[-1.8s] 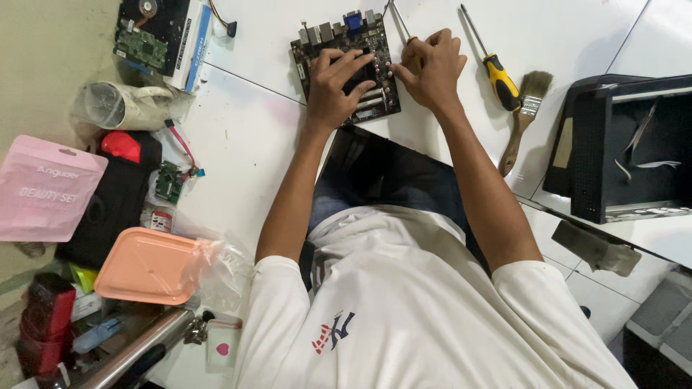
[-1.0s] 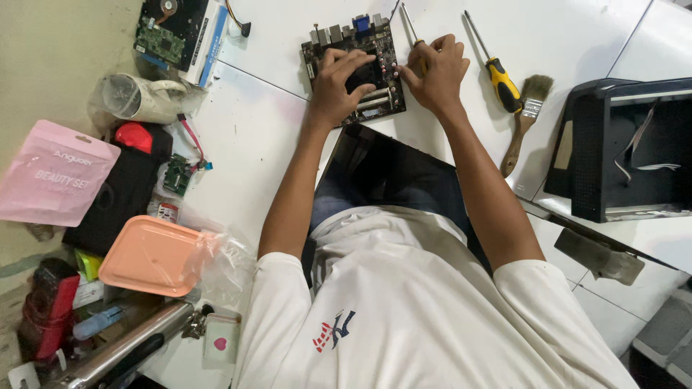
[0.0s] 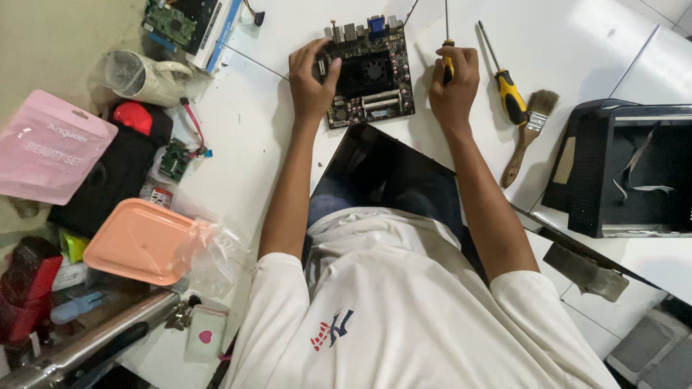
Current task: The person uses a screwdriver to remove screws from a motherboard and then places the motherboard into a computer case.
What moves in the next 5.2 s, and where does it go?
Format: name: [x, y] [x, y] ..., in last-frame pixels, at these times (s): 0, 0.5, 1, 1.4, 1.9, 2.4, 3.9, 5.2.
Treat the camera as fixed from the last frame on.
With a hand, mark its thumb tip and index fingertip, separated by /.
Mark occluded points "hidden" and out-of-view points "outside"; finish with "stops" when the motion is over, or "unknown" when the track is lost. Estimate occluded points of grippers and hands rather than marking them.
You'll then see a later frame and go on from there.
motherboard with black fan: [362, 72] [367, 77] [368, 77] [364, 76] [364, 76] [366, 76] [366, 78] [366, 91]
smaller yellow-black screwdriver: [449, 49] [445, 48] [442, 47] [434, 50] [432, 51] [432, 50] hidden [425, 55]
left hand: [337, 60]/[329, 40] [329, 56]/[327, 36] [353, 65]/[336, 29] [352, 70]/[345, 54] [359, 70]/[351, 60] [368, 78]/[367, 64] [338, 59]/[335, 29] [312, 82]/[318, 75]
right hand: [443, 61]/[439, 52] [439, 60]/[435, 52] [439, 62]/[451, 26] [435, 64]/[437, 48] [433, 62]/[435, 51] [435, 63]/[436, 51] [403, 49]/[405, 19] [398, 87]/[405, 81]

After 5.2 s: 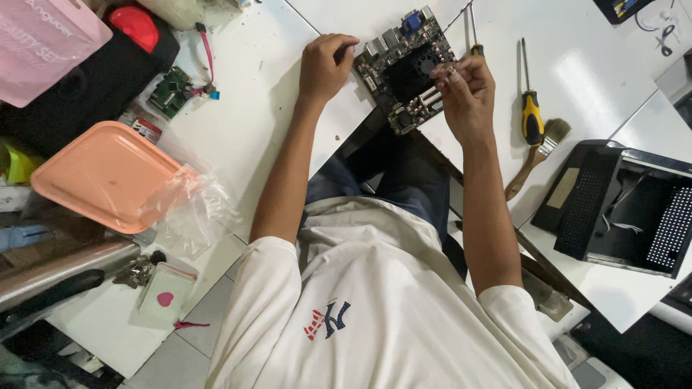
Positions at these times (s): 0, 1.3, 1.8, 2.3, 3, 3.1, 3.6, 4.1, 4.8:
motherboard with black fan: [409, 71] [409, 72] [411, 72] [415, 72] [415, 73] [415, 72] [419, 77] [413, 74] [392, 45]
smaller yellow-black screwdriver: [477, 50] [477, 50] [477, 50] [477, 50] [485, 56] [493, 60] [499, 84] [510, 81] [510, 81]
empty black computer case: [629, 207] [629, 207] [629, 207] [629, 207] [629, 207] [629, 207] [629, 207] [629, 207] [663, 184]
left hand: [351, 47]/[359, 42] [357, 60]/[367, 46] [362, 64]/[366, 49] [363, 63]/[367, 48] [367, 57]/[364, 47] [367, 53]/[363, 42] [401, 53]/[395, 23] [394, 57]/[392, 31] [363, 47]/[362, 23]
right hand: [450, 74]/[456, 70] [365, 65]/[366, 64] [365, 64]/[371, 70] [368, 69]/[371, 70] [485, 62]/[487, 47] [490, 64]/[497, 49] [492, 101]/[504, 88] [579, 174]/[612, 164] [568, 181]/[582, 189]

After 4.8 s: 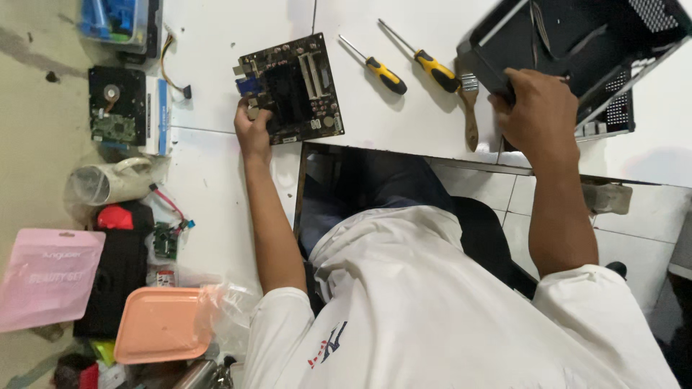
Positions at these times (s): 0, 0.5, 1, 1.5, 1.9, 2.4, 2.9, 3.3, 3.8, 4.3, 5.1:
motherboard with black fan: [290, 91] [177, 138] [195, 138] [196, 130] [218, 122] [234, 123] [280, 129] [348, 127] [355, 122] [364, 119] [368, 120]
empty black computer case: [573, 52] [303, 82] [276, 92] [290, 61] [281, 69] stops
left hand: [268, 110]/[256, 93] [174, 189]/[153, 177] [182, 180]/[160, 170] [187, 173]/[162, 162] [206, 168]/[185, 157] [227, 156]/[201, 157] [266, 156]/[239, 150] [332, 141]/[306, 130] [334, 129]/[315, 122] [343, 127]/[325, 119] [341, 121]/[327, 112]
right hand: [496, 101]/[512, 101] [333, 118]/[332, 121] [316, 120]/[304, 110] [315, 81]/[304, 74] [320, 99]/[328, 98] [314, 100]/[320, 100] [356, 97]/[345, 93] [373, 112]/[372, 109] [371, 114]/[367, 112] [378, 115]/[373, 118] [387, 124]/[371, 121]

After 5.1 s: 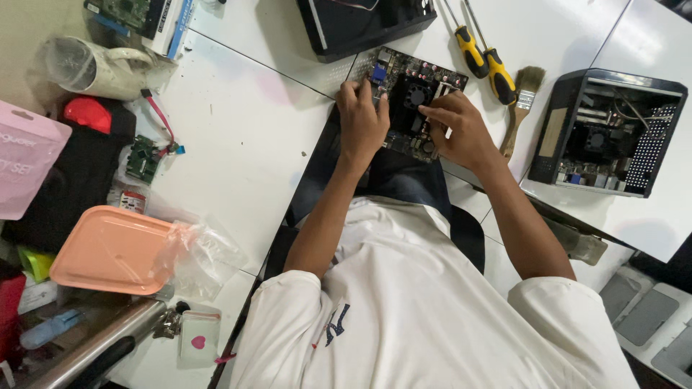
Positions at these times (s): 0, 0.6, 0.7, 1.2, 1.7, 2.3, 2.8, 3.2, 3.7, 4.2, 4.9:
motherboard with black fan: [413, 105] [414, 107] [416, 110] [408, 130] [409, 116] [408, 112] [417, 101] [412, 102] [412, 103] stops
smaller yellow-black screwdriver: [463, 38] [463, 38] [463, 38] [463, 38] [463, 38] [462, 43] [500, 102] [468, 104] [460, 105] [458, 109] [454, 124]
larger yellow-black screwdriver: [494, 63] [494, 63] [496, 63] [543, 89] [527, 90] [496, 68] stops
left hand: [383, 96]/[370, 81] [390, 91]/[377, 79] [384, 86]/[379, 82] [406, 98]/[415, 93] [395, 81]/[389, 74] [401, 77]/[393, 73] [419, 67]/[426, 48] [425, 108]/[439, 90] [435, 115]/[436, 107] [436, 117]/[436, 109] [432, 117]/[423, 122]
right hand: [432, 116]/[418, 108] [486, 86]/[497, 47] [491, 81]/[506, 50] [568, 79]/[596, 73] [521, 95]/[538, 104] [457, 69]/[469, 45] [499, 111]/[508, 101] [454, 103]/[472, 87] [447, 98]/[463, 87] [444, 100]/[461, 87] [436, 128]/[428, 90]

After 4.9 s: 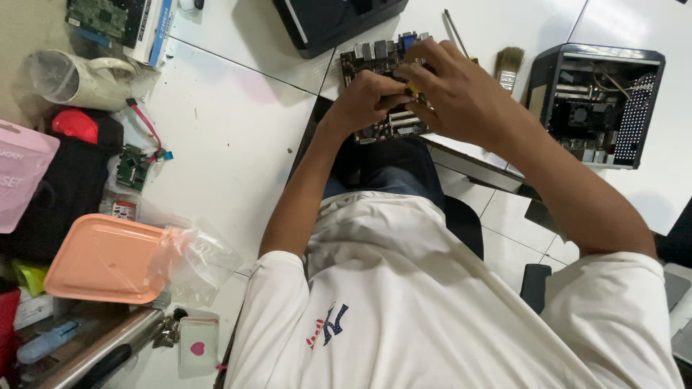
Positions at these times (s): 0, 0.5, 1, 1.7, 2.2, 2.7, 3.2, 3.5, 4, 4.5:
left hand: [409, 97]/[401, 104] [412, 99]/[411, 84] [407, 92]/[403, 97] [409, 92]/[394, 99] [418, 94]/[395, 101] [411, 94]/[405, 97] [408, 88]/[398, 98] stops
right hand: [410, 105]/[398, 66] [408, 79]/[421, 66] [408, 92]/[401, 57] [407, 97]/[394, 67] [410, 69]/[434, 70] [412, 87]/[404, 74] [395, 74]/[424, 74] [403, 75]/[432, 74] [420, 85]/[410, 80] [408, 73]/[423, 87]

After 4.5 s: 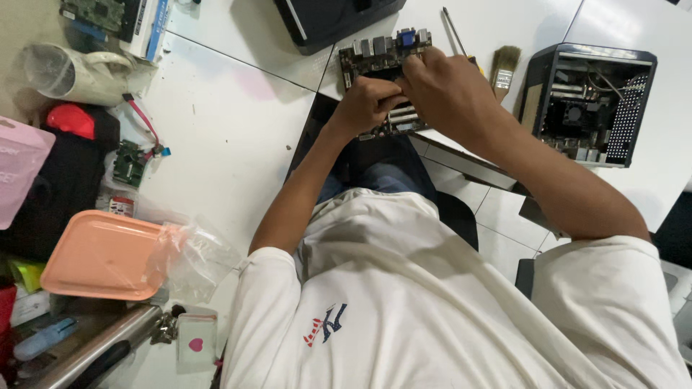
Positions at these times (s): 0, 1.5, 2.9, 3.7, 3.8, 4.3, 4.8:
smaller yellow-black screwdriver: hidden [440, 79] [483, 34] stops
empty black computer case: [337, 15] [337, 15] outside outside outside outside outside
left hand: [406, 97]/[398, 104] [397, 105]/[396, 68] outside outside outside outside outside
right hand: [407, 78]/[421, 92] [442, 86]/[442, 69] [404, 139]/[419, 106] [392, 141]/[373, 75] [392, 137]/[370, 70] [388, 142]/[371, 72] [385, 144]/[375, 74]

